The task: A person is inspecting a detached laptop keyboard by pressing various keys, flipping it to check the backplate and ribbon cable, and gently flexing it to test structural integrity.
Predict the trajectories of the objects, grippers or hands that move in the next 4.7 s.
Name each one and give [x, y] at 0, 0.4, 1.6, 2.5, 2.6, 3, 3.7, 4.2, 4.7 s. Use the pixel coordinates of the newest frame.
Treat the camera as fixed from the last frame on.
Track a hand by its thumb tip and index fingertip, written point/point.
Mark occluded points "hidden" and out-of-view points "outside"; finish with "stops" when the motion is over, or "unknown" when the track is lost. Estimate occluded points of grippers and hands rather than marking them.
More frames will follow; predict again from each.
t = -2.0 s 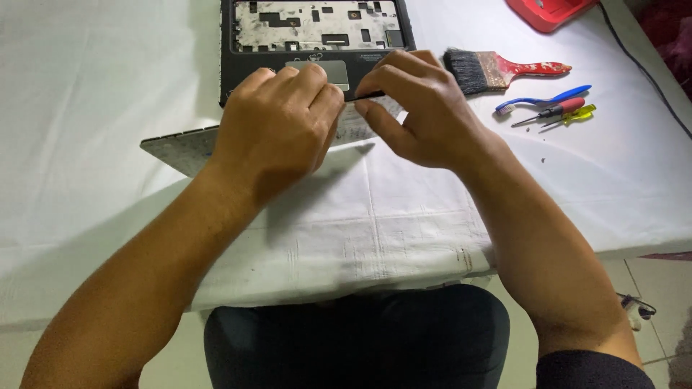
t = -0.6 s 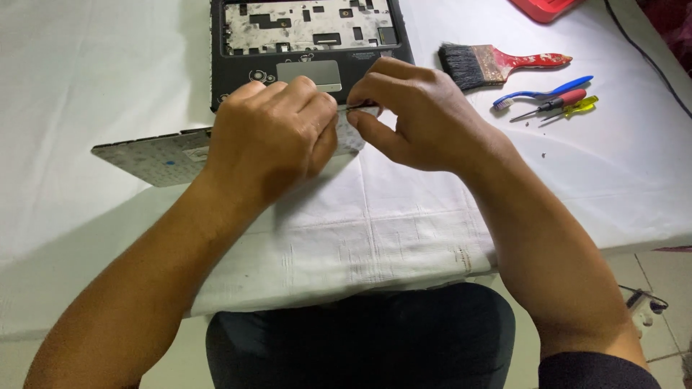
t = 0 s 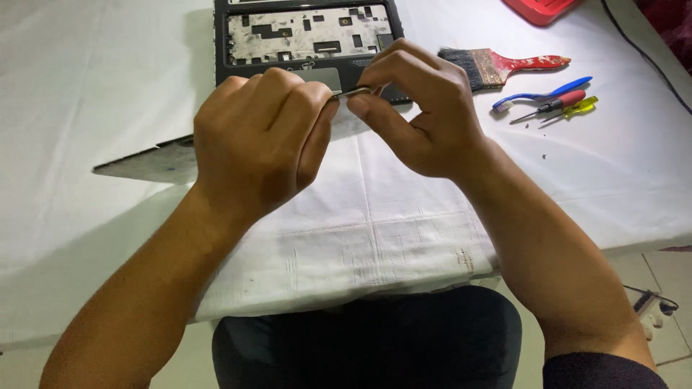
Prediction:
laptop keyboard with silver backplate: [243, 140] [262, 133] [317, 137] [345, 132] [348, 125] [343, 129] [351, 132] stops
left hand: [336, 92]/[321, 98] [333, 117]/[326, 106] [354, 149]/[340, 141] [324, 161]/[305, 144] [322, 144]/[309, 127] [342, 144]/[326, 107] [341, 140]/[343, 137] [327, 132]/[346, 143] [336, 141]/[336, 134]
right hand: [353, 98]/[360, 89] [367, 114]/[354, 98] [365, 148]/[349, 132] [385, 141]/[409, 84] [391, 131]/[409, 107] [404, 157]/[403, 130] [379, 164]/[368, 145] [363, 154]/[352, 136] [359, 144]/[346, 126]

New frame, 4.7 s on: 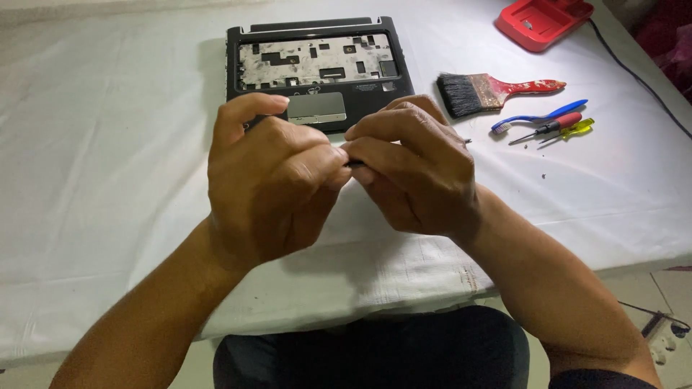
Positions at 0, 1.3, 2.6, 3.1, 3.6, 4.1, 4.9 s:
laptop keyboard with silver backplate: [353, 158] [349, 151] [351, 160] [348, 161] [337, 162] [328, 166] [315, 171]
left hand: [340, 166]/[340, 159] [323, 140]/[319, 147] [325, 146]/[319, 144] [325, 152]/[319, 142] [328, 147]/[328, 144] [323, 149]/[313, 153] [333, 158]/[325, 150]
right hand: [362, 169]/[350, 152] [348, 140]/[350, 131] [342, 145]/[344, 144] [343, 147]/[347, 149] [343, 151]/[343, 147] [344, 154]/[348, 153] [340, 158]/[342, 156]

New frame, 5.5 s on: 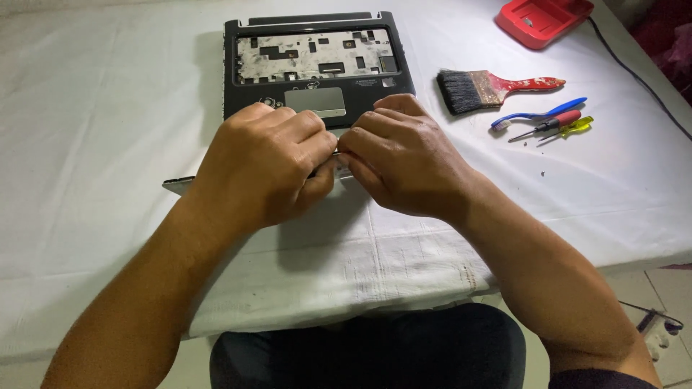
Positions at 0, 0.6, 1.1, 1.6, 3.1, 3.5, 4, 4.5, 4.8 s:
laptop keyboard with silver backplate: [303, 169] [289, 175] [274, 175] [260, 177] [225, 180] [231, 167] [249, 166] [287, 160] [324, 151]
left hand: [330, 155]/[325, 145] [331, 160]/[322, 153] [328, 153]/[317, 147] [331, 154]/[324, 145] [334, 152]/[323, 148] [342, 139]/[317, 144] [354, 160]/[337, 142] [358, 173]/[325, 166] [341, 170]/[326, 156]
right hand: [342, 152]/[348, 155] [342, 161]/[347, 163] [342, 157]/[343, 159] [342, 158]/[345, 156] [335, 158]/[341, 153] [335, 155]/[344, 146] [354, 166]/[349, 147] [360, 167]/[352, 148] [372, 160]/[368, 136]

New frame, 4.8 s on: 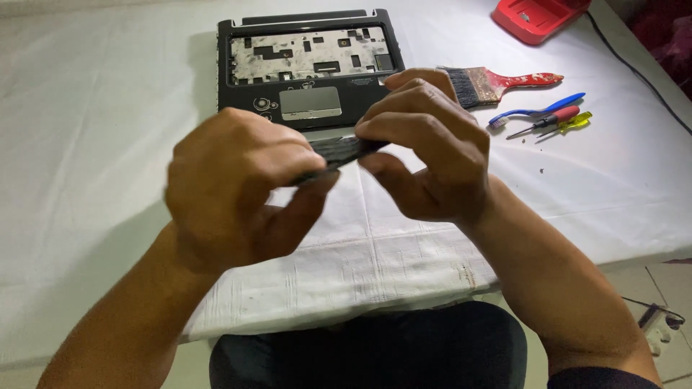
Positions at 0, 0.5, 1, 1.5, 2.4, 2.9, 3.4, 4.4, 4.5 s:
laptop keyboard with silver backplate: [316, 155] [333, 151] [333, 136] [324, 126] [330, 126] [335, 132] [346, 155] [338, 126] [349, 118]
left hand: [333, 174]/[319, 160] [319, 183]/[312, 164] [308, 155]/[298, 132] [292, 130]/[281, 114] [306, 129]/[235, 53] [318, 139]/[288, 95] [339, 164]/[323, 144] [321, 143]/[293, 92] [330, 150]/[302, 92]
right hand: [366, 163]/[362, 138] [380, 162]/[377, 136] [389, 146]/[386, 128] [401, 127]/[392, 109] [380, 132]/[387, 115] [358, 144]/[366, 114] [357, 168]/[368, 147] [353, 143]/[362, 124] [356, 139]/[370, 128]

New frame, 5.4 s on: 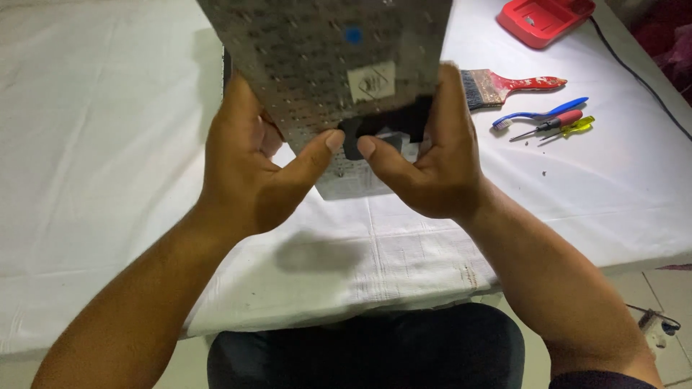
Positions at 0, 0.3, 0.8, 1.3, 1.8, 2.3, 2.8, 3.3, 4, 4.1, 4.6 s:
laptop keyboard with silver backplate: [344, 103] [353, 95] [341, 62] [335, 44] [329, 28] [323, 23] [331, 21] [327, 18] [327, 26] [328, 27] [336, 37]
left hand: [333, 137]/[298, 74] [343, 144]/[315, 75] [338, 135]/[300, 54] [341, 135]/[288, 44] [337, 136]/[285, 45] [339, 142]/[284, 46] [341, 144]/[313, 86] [337, 154]/[304, 73] [328, 140]/[313, 88] [329, 141]/[321, 100] [336, 145]/[330, 114]
right hand: [367, 138]/[396, 80] [372, 134]/[405, 79] [364, 135]/[391, 80] [363, 134]/[393, 73] [360, 139]/[390, 73] [362, 140]/[390, 76] [357, 145]/[386, 87] [352, 149]/[379, 88] [352, 145]/[371, 91] [354, 143]/[372, 93] [357, 146]/[377, 90]

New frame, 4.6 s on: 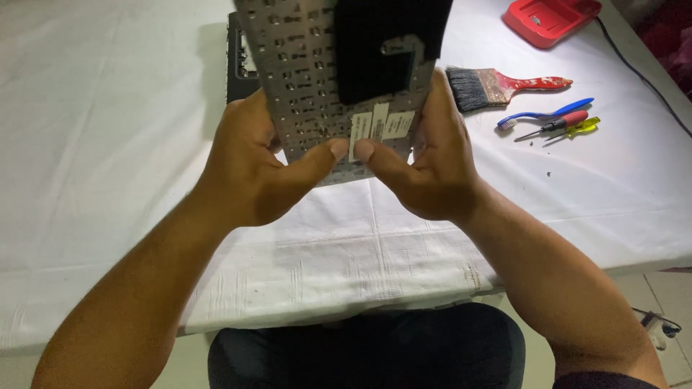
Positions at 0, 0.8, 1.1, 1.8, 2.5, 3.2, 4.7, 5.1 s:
laptop keyboard with silver backplate: [344, 32] [338, 44] [385, 26] [354, 35] [349, 27] stops
left hand: [342, 142]/[336, 111] [330, 135]/[332, 117] [346, 139]/[351, 104] [344, 133]/[337, 118] [327, 123]/[321, 64] [320, 107]/[335, 70] [333, 142]/[310, 40] [332, 136]/[319, 56]
right hand: [363, 143]/[384, 87] [371, 140]/[392, 93] [389, 117]/[422, 82] [366, 132]/[419, 51] [383, 123]/[388, 93] [395, 118]/[389, 85] [371, 148]/[382, 88] [377, 132]/[377, 81]

